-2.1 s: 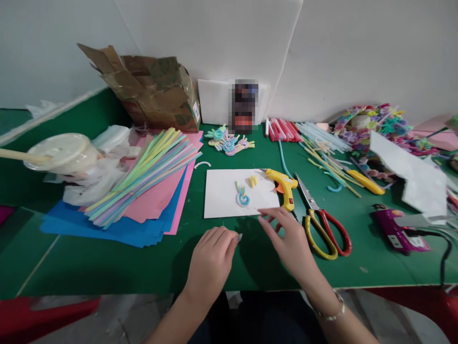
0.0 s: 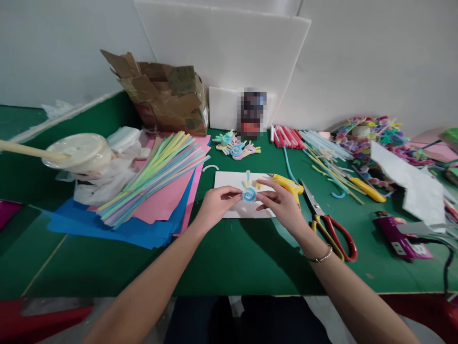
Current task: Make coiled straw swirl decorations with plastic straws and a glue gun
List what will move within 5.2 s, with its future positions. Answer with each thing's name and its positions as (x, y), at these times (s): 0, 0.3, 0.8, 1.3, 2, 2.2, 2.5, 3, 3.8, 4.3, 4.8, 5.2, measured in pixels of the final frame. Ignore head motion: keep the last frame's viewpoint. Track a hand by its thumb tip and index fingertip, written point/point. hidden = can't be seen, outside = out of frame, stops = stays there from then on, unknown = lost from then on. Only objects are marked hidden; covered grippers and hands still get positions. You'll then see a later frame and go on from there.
blue coiled swirl decoration: (249, 194) (249, 193) (246, 198) (244, 196) (244, 195) (252, 204) (253, 204) (261, 204) (264, 204) (254, 214) (263, 206) (249, 201)
left hand: (240, 197)/(243, 196) (241, 197)/(243, 196) (243, 196)/(240, 194) (240, 196)/(236, 196) (239, 196)/(241, 186) (248, 203)/(249, 189) (253, 211)/(251, 188) (250, 200)/(245, 179) (230, 180)/(228, 179) (227, 173)/(250, 181) (249, 212)/(250, 218) (236, 195)/(233, 192)
right hand: (257, 195)/(254, 183) (257, 195)/(257, 196) (251, 199)/(250, 202) (274, 189)/(274, 193) (292, 191)/(302, 189) (268, 202)/(264, 199) (256, 206)/(255, 210) (267, 204)/(265, 208) (268, 204)/(266, 209) (257, 214)/(255, 218) (266, 206)/(263, 210) (249, 202)/(252, 203)

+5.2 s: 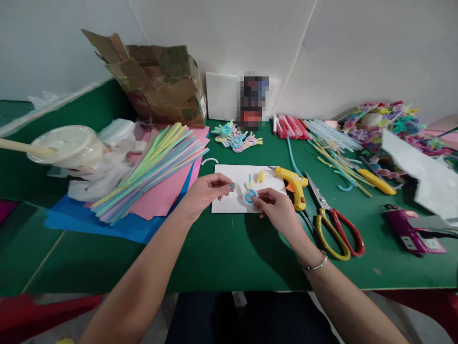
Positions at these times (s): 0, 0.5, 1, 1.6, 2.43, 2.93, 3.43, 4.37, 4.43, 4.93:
blue coiled swirl decoration: (250, 195) (246, 194) (247, 191) (240, 197) (245, 212) (245, 212) (245, 212) (242, 198) stops
yellow hot glue gun: (294, 182) (294, 182) (294, 182) (294, 182) (294, 182) (294, 182) (294, 182) (297, 180) (300, 179) (306, 168)
left hand: (236, 189)/(233, 186) (232, 179)/(234, 182) (235, 181)/(226, 181) (231, 179)/(231, 180) (253, 207)/(261, 207) (257, 218)/(265, 208) (233, 179)/(239, 181) (237, 193)/(241, 192) stops
right hand: (250, 196)/(253, 197) (249, 194)/(253, 195) (251, 194)/(254, 195) (254, 196)/(243, 198) (257, 204)/(250, 207) (288, 243)/(290, 250) unknown

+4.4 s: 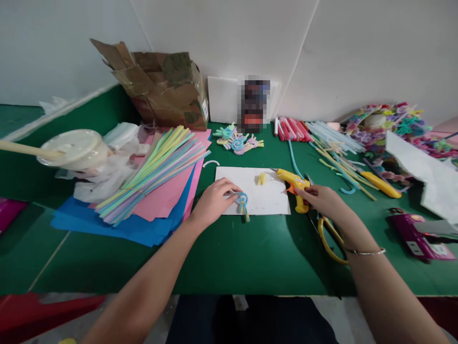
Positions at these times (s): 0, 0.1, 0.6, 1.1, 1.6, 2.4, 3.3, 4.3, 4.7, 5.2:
yellow hot glue gun: (298, 183) (300, 182) (306, 172) (286, 196) stops
right hand: (296, 190)/(303, 200) (299, 189)/(303, 199) (298, 182)/(293, 179) (284, 193)/(282, 219) (280, 192)/(281, 217) (280, 193)/(287, 223) (279, 196)/(291, 227) (280, 197)/(291, 227) (280, 197)/(292, 227) (279, 196)/(288, 224)

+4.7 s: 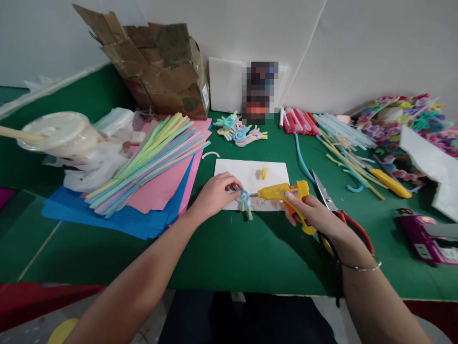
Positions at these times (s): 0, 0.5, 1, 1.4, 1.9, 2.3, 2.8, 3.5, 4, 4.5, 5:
yellow hot glue gun: (288, 195) (287, 193) (287, 195) (289, 193) (286, 193) (286, 194) (288, 194) (287, 196) (289, 194) (327, 172) (386, 182)
left hand: (239, 192)/(242, 191) (238, 192)/(242, 192) (239, 192)/(242, 192) (239, 192)/(242, 192) (238, 192)/(242, 192) (239, 192)/(242, 192) (239, 192)/(242, 192) (240, 192)/(242, 191) (239, 192)/(242, 192) (238, 189)/(242, 190) (230, 179)/(233, 173)
right hand: (283, 193)/(294, 225) (282, 191)/(290, 222) (283, 194)/(292, 225) (285, 191)/(291, 223) (283, 192)/(293, 224) (282, 193)/(292, 224) (284, 194)/(295, 225) (283, 195)/(294, 226) (284, 193)/(293, 223) (344, 166)/(310, 178) (395, 173)/(379, 180)

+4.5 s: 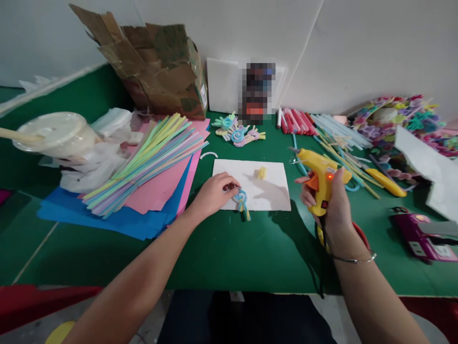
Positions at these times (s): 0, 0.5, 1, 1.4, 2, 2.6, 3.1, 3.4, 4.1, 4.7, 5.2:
small yellow folded piece: (261, 173) (261, 173) (261, 173) (261, 173) (261, 173) (261, 173) (260, 174) (249, 181) stops
yellow hot glue gun: (322, 172) (380, 181) (351, 184) (345, 186) stops
left hand: (236, 190)/(240, 190) (228, 179)/(231, 173) (227, 180)/(232, 176) (227, 180)/(232, 177) (227, 181)/(232, 178) (226, 177)/(229, 178) (227, 175)/(227, 179) (239, 185)/(242, 183) (240, 184)/(242, 180) (239, 185)/(242, 180) (245, 187)/(246, 181)
right hand: (339, 166)/(307, 178) (389, 173)/(374, 179) (351, 179)/(356, 186) (355, 179)/(361, 182) (292, 189)/(295, 190) (298, 171)/(297, 177) (264, 172)/(264, 172) (254, 181)/(255, 180) (251, 189)/(249, 186) (248, 191)/(248, 183) (252, 187)/(252, 185)

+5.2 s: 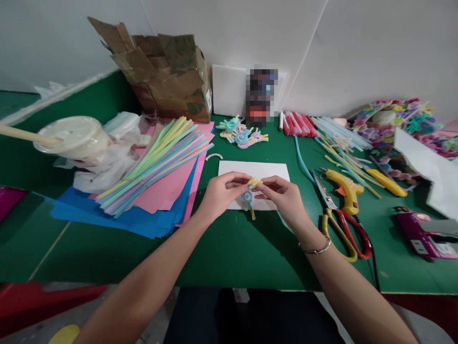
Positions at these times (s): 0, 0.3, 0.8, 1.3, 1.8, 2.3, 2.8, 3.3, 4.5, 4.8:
small yellow folded piece: (254, 183) (254, 183) (258, 186) (258, 191) (257, 195) (257, 198) stops
left hand: (251, 186)/(252, 181) (250, 186)/(252, 182) (253, 189)/(257, 186) (247, 185)/(251, 185) (246, 192)/(251, 193) (246, 192)/(251, 194) (247, 192)/(251, 193) (249, 195)/(251, 194) (240, 182)/(244, 184) (246, 193)/(249, 195)
right hand: (258, 186)/(257, 185) (258, 186)/(258, 184) (258, 187)/(257, 183) (260, 186)/(262, 189) (260, 190)/(263, 193) (260, 193)/(262, 196) (259, 193)/(261, 196) (259, 194)/(259, 198) stops

